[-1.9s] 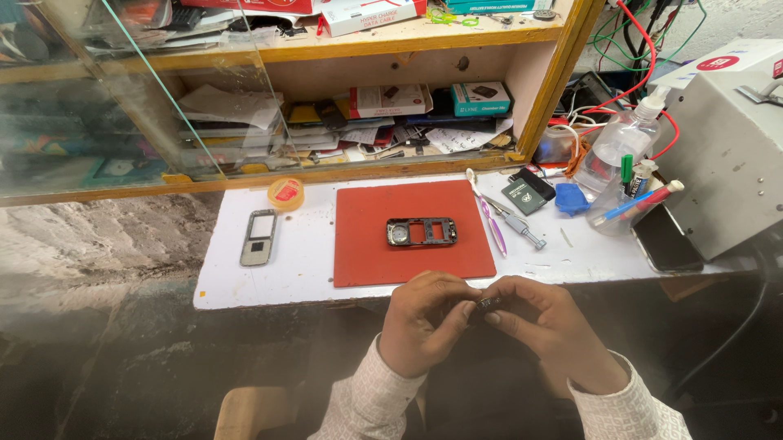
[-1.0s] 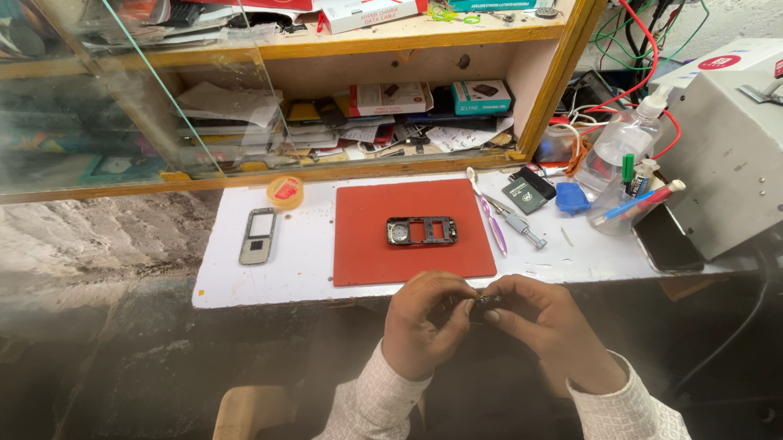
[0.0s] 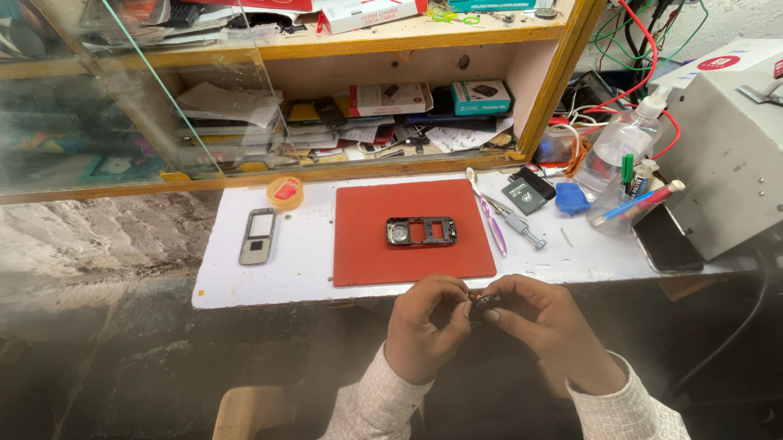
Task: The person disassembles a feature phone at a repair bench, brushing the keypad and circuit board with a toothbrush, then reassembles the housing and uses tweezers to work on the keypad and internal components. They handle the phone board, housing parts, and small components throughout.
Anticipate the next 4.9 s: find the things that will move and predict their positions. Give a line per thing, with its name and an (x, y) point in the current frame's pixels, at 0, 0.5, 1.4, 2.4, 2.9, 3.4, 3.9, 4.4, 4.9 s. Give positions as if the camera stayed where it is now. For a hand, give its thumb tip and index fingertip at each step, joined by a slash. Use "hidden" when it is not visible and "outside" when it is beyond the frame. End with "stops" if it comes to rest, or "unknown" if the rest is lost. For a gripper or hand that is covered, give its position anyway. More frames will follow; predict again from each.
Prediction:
green phone circuit board with keypad: (482, 303) (476, 300) (472, 307) (472, 303) (477, 302) (473, 314) (472, 315) (465, 322) (456, 328)
left hand: (466, 307)/(461, 300) (460, 306)/(459, 298) (470, 327)/(465, 310) (469, 318)/(465, 302) (464, 314)/(460, 301) (468, 320)/(468, 308) (470, 320)/(470, 309) (469, 316)/(470, 307) (464, 308)/(464, 302)
right hand: (490, 317)/(480, 301) (487, 313)/(484, 284) (491, 319)/(484, 299) (488, 311)/(484, 298) (484, 315)/(491, 282) (487, 323)/(481, 309) (487, 317)/(483, 306) (487, 309)/(490, 298) (493, 295)/(480, 290)

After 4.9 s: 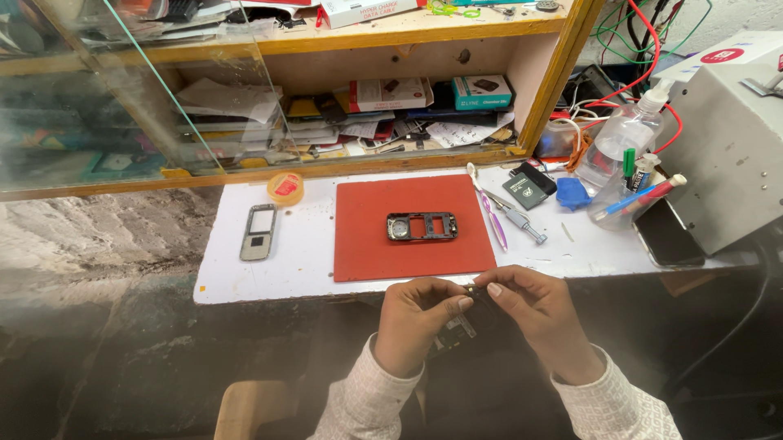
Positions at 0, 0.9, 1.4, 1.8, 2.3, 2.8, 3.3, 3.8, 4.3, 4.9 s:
green phone circuit board with keypad: (458, 321) (449, 291) (428, 243) (433, 241) (433, 241) (432, 240) (428, 244) (428, 246) (424, 236) (433, 231)
left hand: (466, 302)/(465, 296) (462, 278)/(463, 272) (427, 233)/(428, 227) (431, 232)/(432, 227) (429, 234)/(433, 228) (426, 234)/(427, 230) (419, 230)/(415, 233) (423, 237)/(426, 229) (398, 220)/(398, 214) (397, 216)/(404, 207)
right hand: (495, 289)/(482, 284) (477, 276)/(473, 265) (440, 228)/(439, 217) (448, 229)/(442, 222) (446, 233)/(442, 230) (446, 229)/(437, 224) (436, 244)/(433, 232) (436, 250)/(431, 231) (456, 233)/(438, 225) (458, 228)/(443, 223)

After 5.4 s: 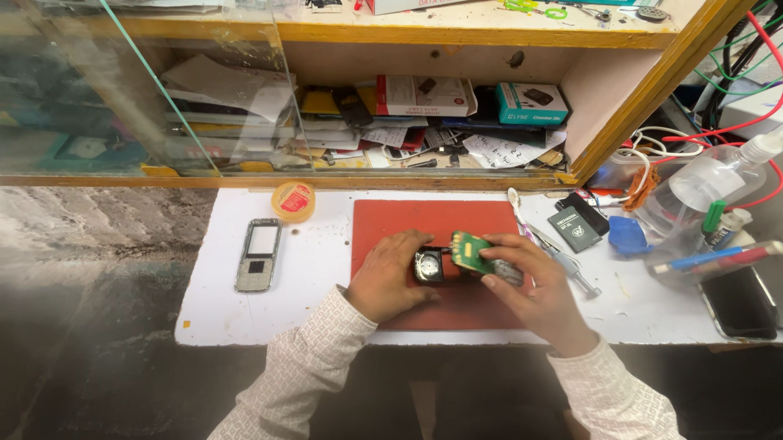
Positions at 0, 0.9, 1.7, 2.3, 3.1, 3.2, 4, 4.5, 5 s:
green phone circuit board with keypad: (485, 259) (461, 266) (459, 268) (456, 268) (460, 258) (460, 258) (454, 264) (456, 265) (456, 270)
left hand: (433, 294)/(428, 235) (440, 291)/(439, 232) (430, 265)/(434, 245) (429, 265)/(433, 246) (420, 258)/(424, 240) (421, 260)/(426, 241) (417, 259)/(422, 242) (424, 262)/(428, 244) (433, 267)/(434, 251)
right hand: (487, 282)/(484, 255) (468, 290)/(461, 264) (461, 293)/(454, 268) (459, 293)/(452, 264) (489, 266)/(499, 236) (490, 267)/(498, 238) (487, 274)/(494, 256) (482, 270)/(483, 255) (476, 276)/(479, 260)

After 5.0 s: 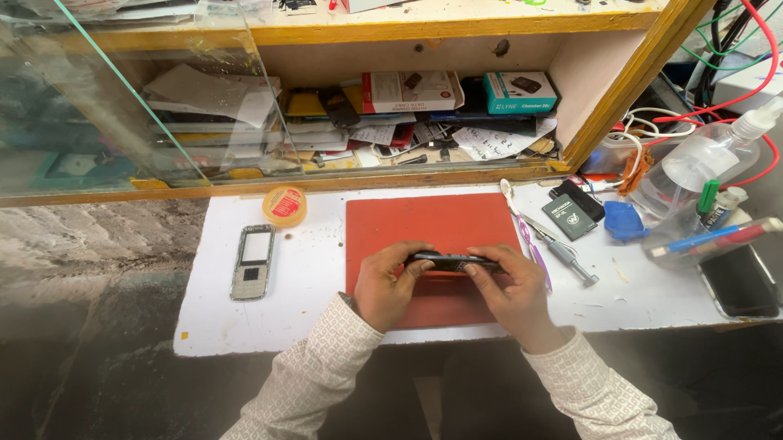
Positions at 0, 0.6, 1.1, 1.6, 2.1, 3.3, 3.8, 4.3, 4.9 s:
green phone circuit board with keypad: (451, 264) (470, 260) (458, 258) (453, 264) (456, 252) (451, 258) (444, 251) stops
black phone housing frame: (451, 260) (470, 263) (458, 262) (453, 266) (456, 253) (451, 258) (444, 251) stops
left hand: (428, 262)/(428, 246) (451, 292)/(452, 253) (438, 270)/(439, 250) (436, 273)/(441, 258) (436, 277)/(440, 256) (417, 251)/(424, 245) (411, 245)/(417, 245) (415, 248)/(421, 246) (407, 246)/(414, 242)
right hand: (472, 269)/(474, 253) (494, 247)/(482, 240) (478, 273)/(470, 254) (476, 279)/(469, 262) (494, 259)/(487, 233) (511, 252)/(489, 239) (495, 256)/(482, 236) (488, 257)/(480, 236) (494, 265)/(481, 234)

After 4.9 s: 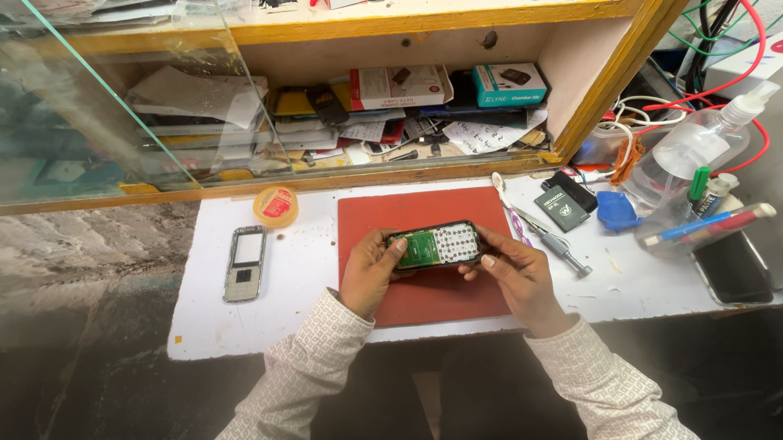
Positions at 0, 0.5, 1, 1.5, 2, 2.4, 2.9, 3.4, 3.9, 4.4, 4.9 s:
green phone circuit board with keypad: (434, 247) (452, 254) (457, 265) (459, 272) (457, 269) (455, 267) (443, 251) (444, 252) (442, 254) (440, 257) (418, 248)
black phone housing frame: (434, 247) (452, 254) (457, 264) (459, 269) (457, 266) (455, 266) (443, 251) (444, 252) (442, 254) (440, 257) (419, 248)
left hand: (400, 241)/(408, 238) (424, 266)/(428, 255) (462, 268)/(458, 238) (466, 266)/(464, 261) (470, 268)/(470, 249) (470, 257)/(470, 249) (430, 212)/(444, 228) (425, 208)/(446, 228) (417, 210)/(439, 230) (421, 216)/(438, 238) (387, 214)/(403, 230)
right hand: (488, 258)/(474, 227) (491, 253)/(490, 228) (482, 271)/(483, 252) (476, 277)/(476, 262) (480, 265)/(478, 252) (479, 263)/(478, 250) (455, 261)/(454, 247) (456, 266)/(452, 255) (456, 269)/(448, 263) (456, 276)/(450, 266) (591, 246)/(593, 238)

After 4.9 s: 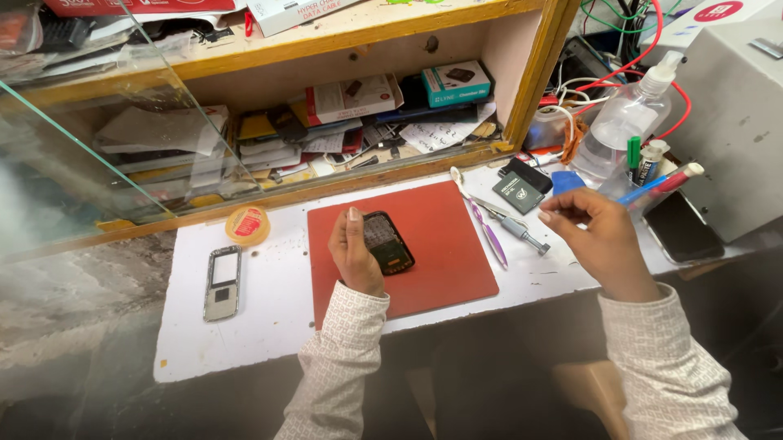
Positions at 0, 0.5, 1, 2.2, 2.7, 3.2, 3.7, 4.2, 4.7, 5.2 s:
small thin metal blade: (570, 234) (570, 235) hidden (411, 224) (409, 223) (408, 225) (406, 236) (407, 225) (405, 219) (396, 217)
left hand: (351, 214)/(369, 228) (363, 212)/(372, 237) (365, 211)/(374, 236) (374, 210)/(386, 231) (372, 210)/(386, 230) (374, 210)/(386, 230) (370, 215)/(394, 237) (373, 209)/(391, 230) (375, 205)/(382, 225) (376, 204)/(378, 230)
right hand: (544, 219)/(546, 211) (565, 244)/(569, 229) (559, 296)/(565, 270) (421, 231)/(419, 219) (419, 232)/(418, 219) (415, 230)/(414, 219) (419, 238)/(414, 231) (418, 230)/(417, 224) (422, 225)/(418, 218) (410, 224)/(406, 217)

